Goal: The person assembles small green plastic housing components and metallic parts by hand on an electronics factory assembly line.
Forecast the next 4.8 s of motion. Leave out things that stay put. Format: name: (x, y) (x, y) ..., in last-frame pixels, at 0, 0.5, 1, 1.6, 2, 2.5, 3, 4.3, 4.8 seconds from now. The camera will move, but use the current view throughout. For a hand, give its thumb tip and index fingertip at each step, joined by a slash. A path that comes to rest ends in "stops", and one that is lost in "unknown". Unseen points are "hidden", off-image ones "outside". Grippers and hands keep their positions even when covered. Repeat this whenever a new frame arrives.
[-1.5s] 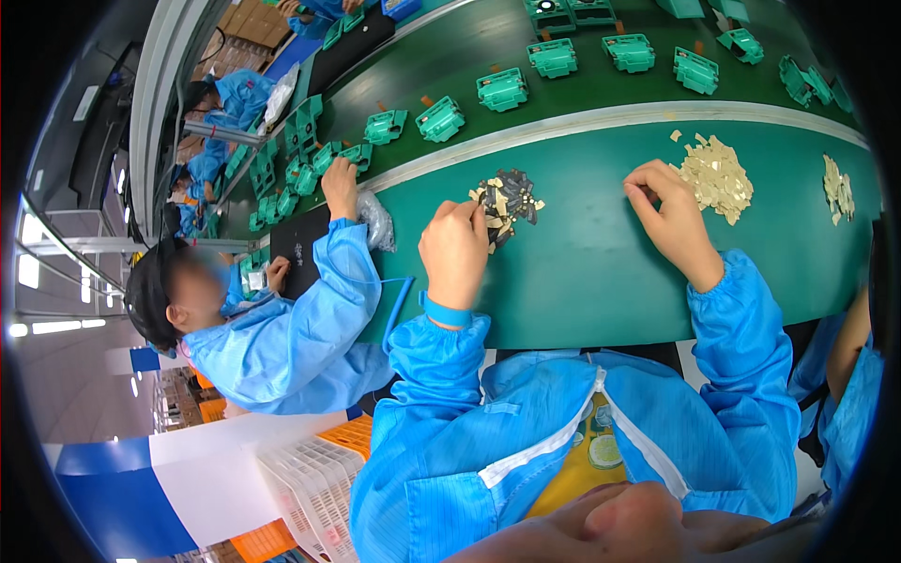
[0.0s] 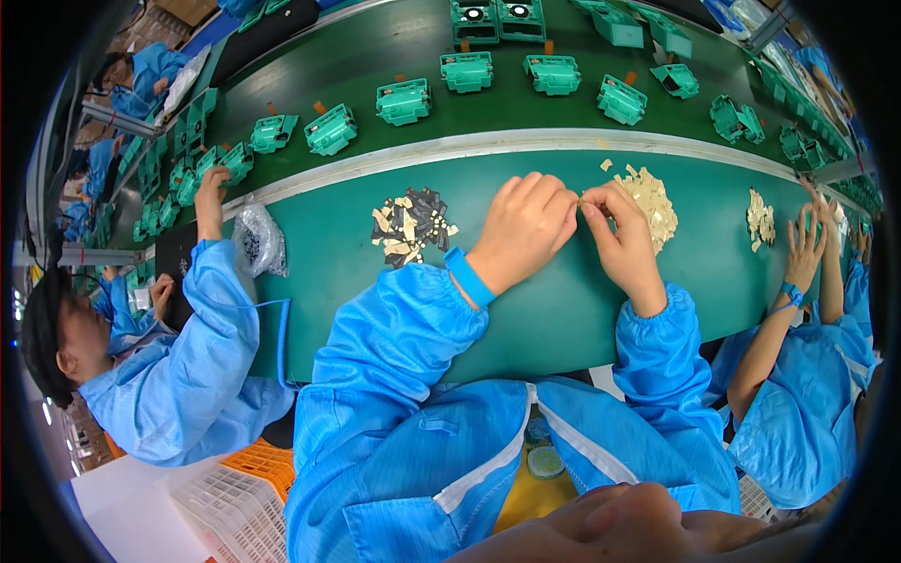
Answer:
green plastic housing with orange ribbon: (726, 118) (726, 118) (726, 118) (726, 118) (726, 118) (726, 118) (726, 118) (708, 116) (632, 267)
black adhesive strip with metal contact: (579, 200) (583, 200) (659, 174) (619, 199) (617, 192) (621, 196) (630, 202) (733, 94) (591, 163)
left hand: (569, 210)/(570, 201) (572, 214)/(573, 207) (597, 199)/(594, 198) (608, 205)/(610, 191) (612, 199)/(609, 190) (615, 203)/(612, 198) (620, 207)/(618, 201) (635, 247)/(645, 239) (586, 286)/(602, 249)
right hand: (589, 207)/(586, 204) (591, 211)/(589, 208) (662, 183)/(657, 180) (627, 198)/(623, 193) (624, 203)/(628, 198) (631, 207)/(633, 202) (645, 205)/(646, 201) (705, 108)/(731, 94) (604, 221)/(595, 180)

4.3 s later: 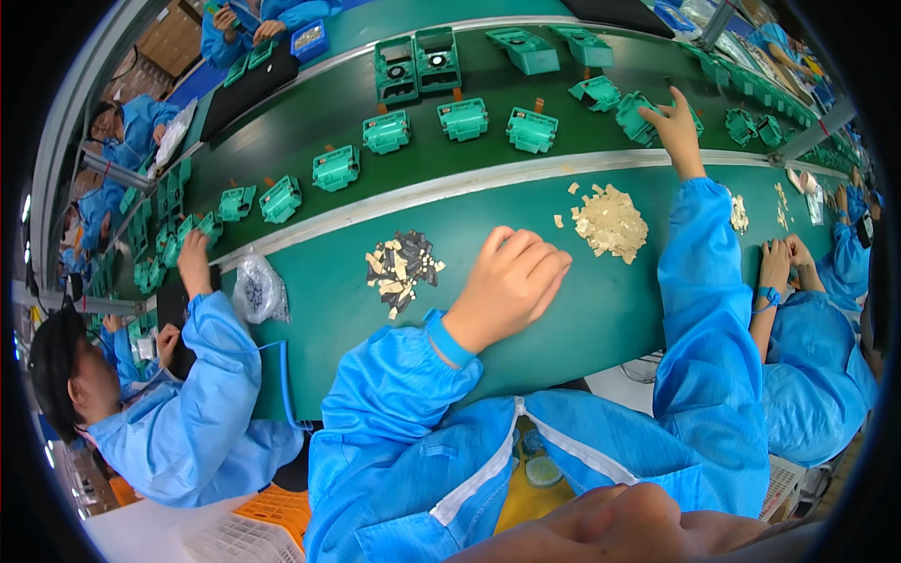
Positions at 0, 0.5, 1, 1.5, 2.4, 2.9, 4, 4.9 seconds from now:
green plastic housing with orange ribbon: (638, 118) (520, 295) (514, 307) (515, 310) (518, 309) (519, 311) (515, 321) (512, 320)
black adhesive strip with metal contact: (670, 87) (506, 195) (560, 312) (560, 319) (554, 318) (546, 318) (525, 342) (521, 342)
left hand: (558, 269)/(563, 261) (513, 313)/(522, 276) (529, 337)/(526, 286) (529, 333)/(525, 285) (527, 332)/(522, 287) (530, 340)/(518, 290) (504, 354)/(501, 306) (503, 354)/(500, 304)
right hand: (641, 110)/(670, 88) (524, 249)/(514, 211) (556, 314)/(559, 315) (554, 322)/(562, 326) (549, 325)/(560, 327) (552, 323)/(555, 318) (532, 346)/(536, 343) (528, 331)/(534, 318)

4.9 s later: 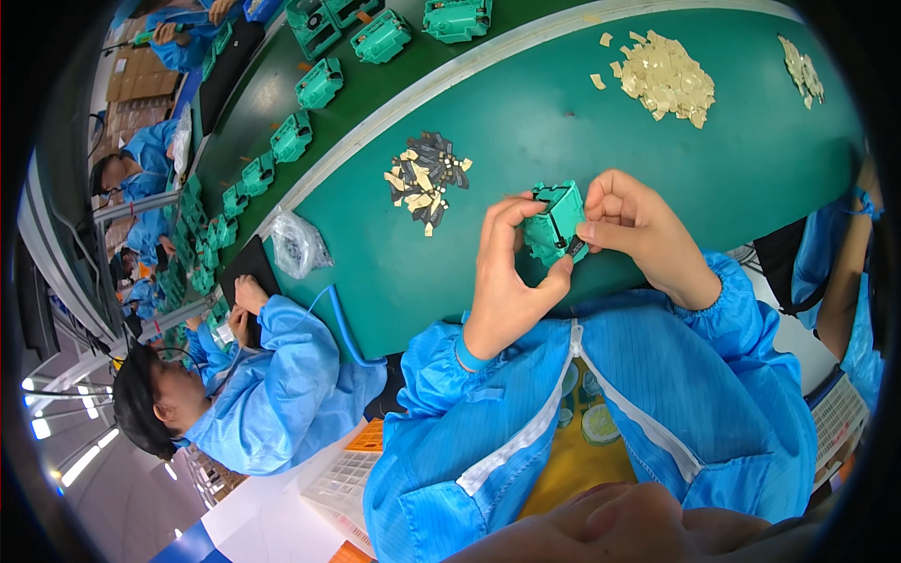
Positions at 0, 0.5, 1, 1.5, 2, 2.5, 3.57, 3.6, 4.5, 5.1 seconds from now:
green plastic housing with orange ribbon: (555, 224) (561, 200) (563, 204) outside outside stops
black adhesive strip with metal contact: (576, 245) (597, 203) (609, 191) hidden hidden hidden hidden hidden hidden hidden
black adhesive strip with metal contact: hidden hidden hidden hidden hidden (529, 140) (562, 89) (562, 89) (576, 100) (577, 103)
beige backing paper scrap: hidden hidden hidden hidden hidden hidden (561, 89) (560, 89) (576, 100) (577, 103)
left hand: (558, 261)/(542, 202) (575, 232)/(551, 177) (571, 230)/(552, 187) (444, 188)/(432, 179) (439, 173)/(432, 178) (524, 138)/(516, 146) (484, 133)/(486, 129) (478, 137)/(477, 132) (575, 114)/(562, 111) (578, 118)/(573, 110)
right hand: (582, 231)/(587, 212) (604, 187)/(587, 150) (611, 205)/(584, 135) outside (570, 66)/(570, 58) (543, 166)/(514, 121) (583, 86)/(569, 90) (583, 86)/(569, 90) (587, 105)/(579, 104) (588, 110)/(582, 103)

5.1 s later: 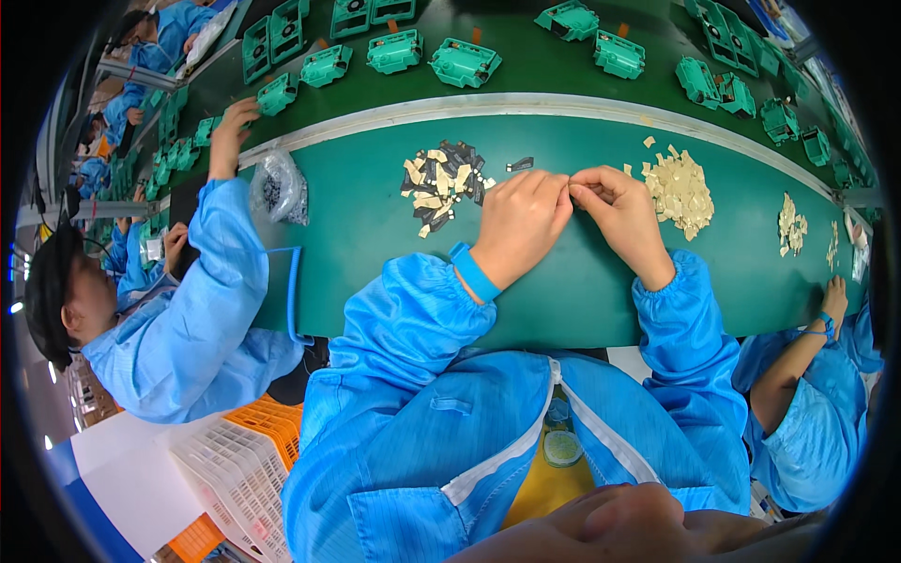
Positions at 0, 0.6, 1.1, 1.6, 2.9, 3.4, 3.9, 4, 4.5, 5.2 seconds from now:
black adhesive strip with metal contact: (569, 180) (569, 182) (635, 145) (698, 127) (673, 153) (674, 157) (673, 150) (675, 150) (679, 153) (676, 168)
beige backing paper scrap: (569, 180) (569, 182) (565, 178) (664, 158) hidden hidden hidden hidden hidden hidden
left hand: (563, 193)/(562, 185) (563, 194)/(562, 189) (560, 184)/(560, 179) (656, 175)/(656, 171) (666, 168)/(669, 148) (669, 169)/(665, 162) (670, 158)/(664, 148) (671, 161)/(665, 151) (674, 167)/(672, 160) (672, 172)/(674, 168)
right hand: (574, 190)/(572, 181) (574, 194)/(570, 187) (643, 159)/(634, 154) (702, 137)/(698, 126) (677, 161)/(677, 155) (681, 164)/(679, 157) (682, 159)/(682, 153) (683, 160)/(683, 154) (690, 165)/(687, 160) (685, 177)/(684, 172)

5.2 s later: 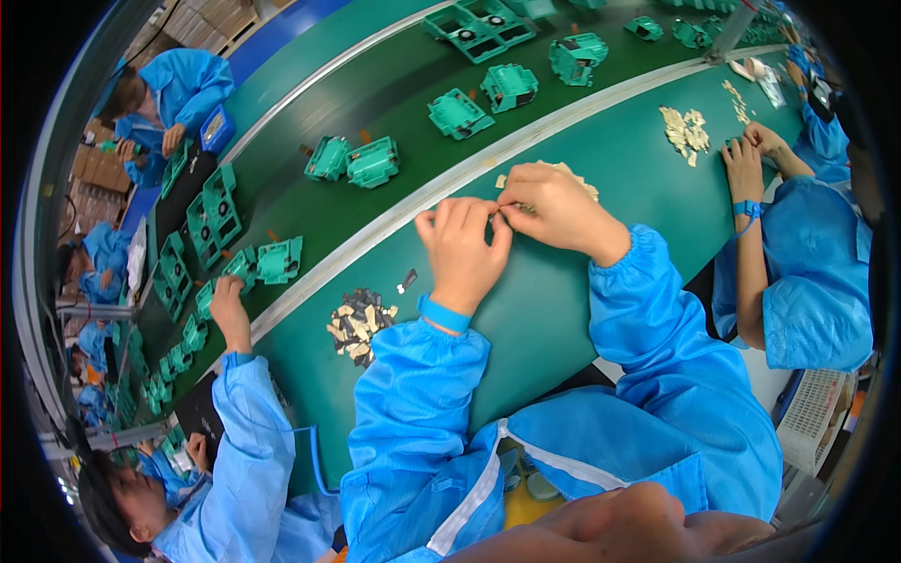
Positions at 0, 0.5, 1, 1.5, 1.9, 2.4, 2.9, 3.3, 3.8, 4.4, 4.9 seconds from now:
black adhesive strip with metal contact: (497, 208) (508, 207) (514, 206) (518, 201) (525, 198) (533, 193) (536, 190) (542, 186) stops
left hand: (497, 214)/(494, 211) (509, 211)/(506, 209) (512, 209)/(510, 207) (518, 208)/(517, 204) (525, 204)/(524, 203) (530, 200)/(529, 200) (535, 196)/(532, 196) (537, 193)/(536, 192) (540, 188)/(538, 187) (543, 183)/(542, 184) (545, 180)/(544, 179)
right hand: (509, 211)/(508, 205) (519, 206)/(517, 201) (526, 203)/(525, 200) (533, 200)/(532, 197) (541, 198)/(539, 194) (546, 195)/(542, 189) (551, 189)/(545, 184) (551, 186)/(550, 182) (555, 178)/(553, 174) (555, 177)/(556, 172) (582, 157)/(585, 154)

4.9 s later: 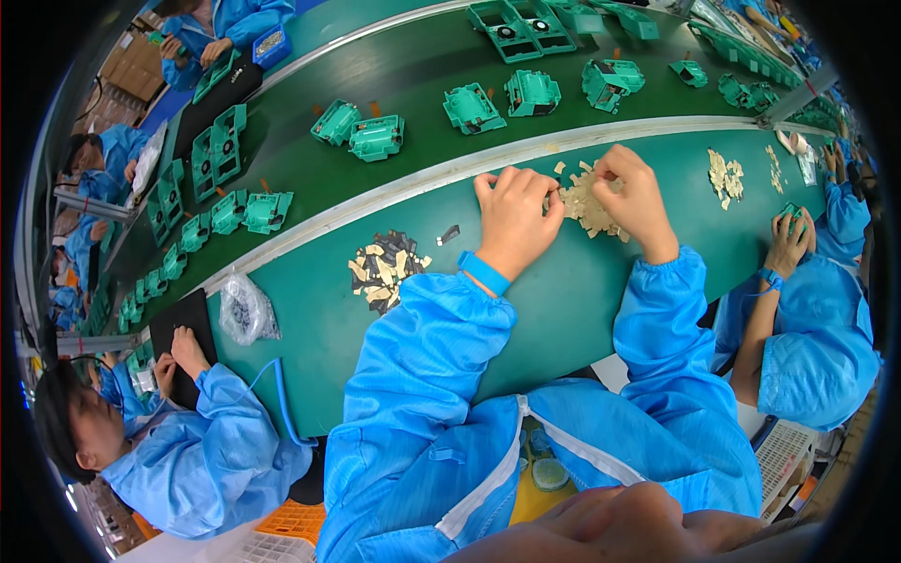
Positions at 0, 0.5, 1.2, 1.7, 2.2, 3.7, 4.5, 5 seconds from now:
green plastic housing with orange ribbon: (607, 86) (607, 86) (607, 86) (603, 83) (589, 275) (572, 294) (572, 289) (576, 285)
black adhesive strip with metal contact: (553, 197) (571, 191) (594, 183) (614, 55) (541, 208) (602, 312) stops
left hand: (552, 194)/(551, 192) (562, 190)/(562, 188) (584, 197)/(586, 191) (597, 210)/(604, 202) (541, 333)/(553, 325) (573, 330)/(581, 286) stops
right hand: (598, 181)/(602, 178) (616, 193)/(623, 192) (593, 179)/(606, 194) (592, 87)/(614, 55) (589, 252)/(556, 201) (594, 319)/(607, 314) stops

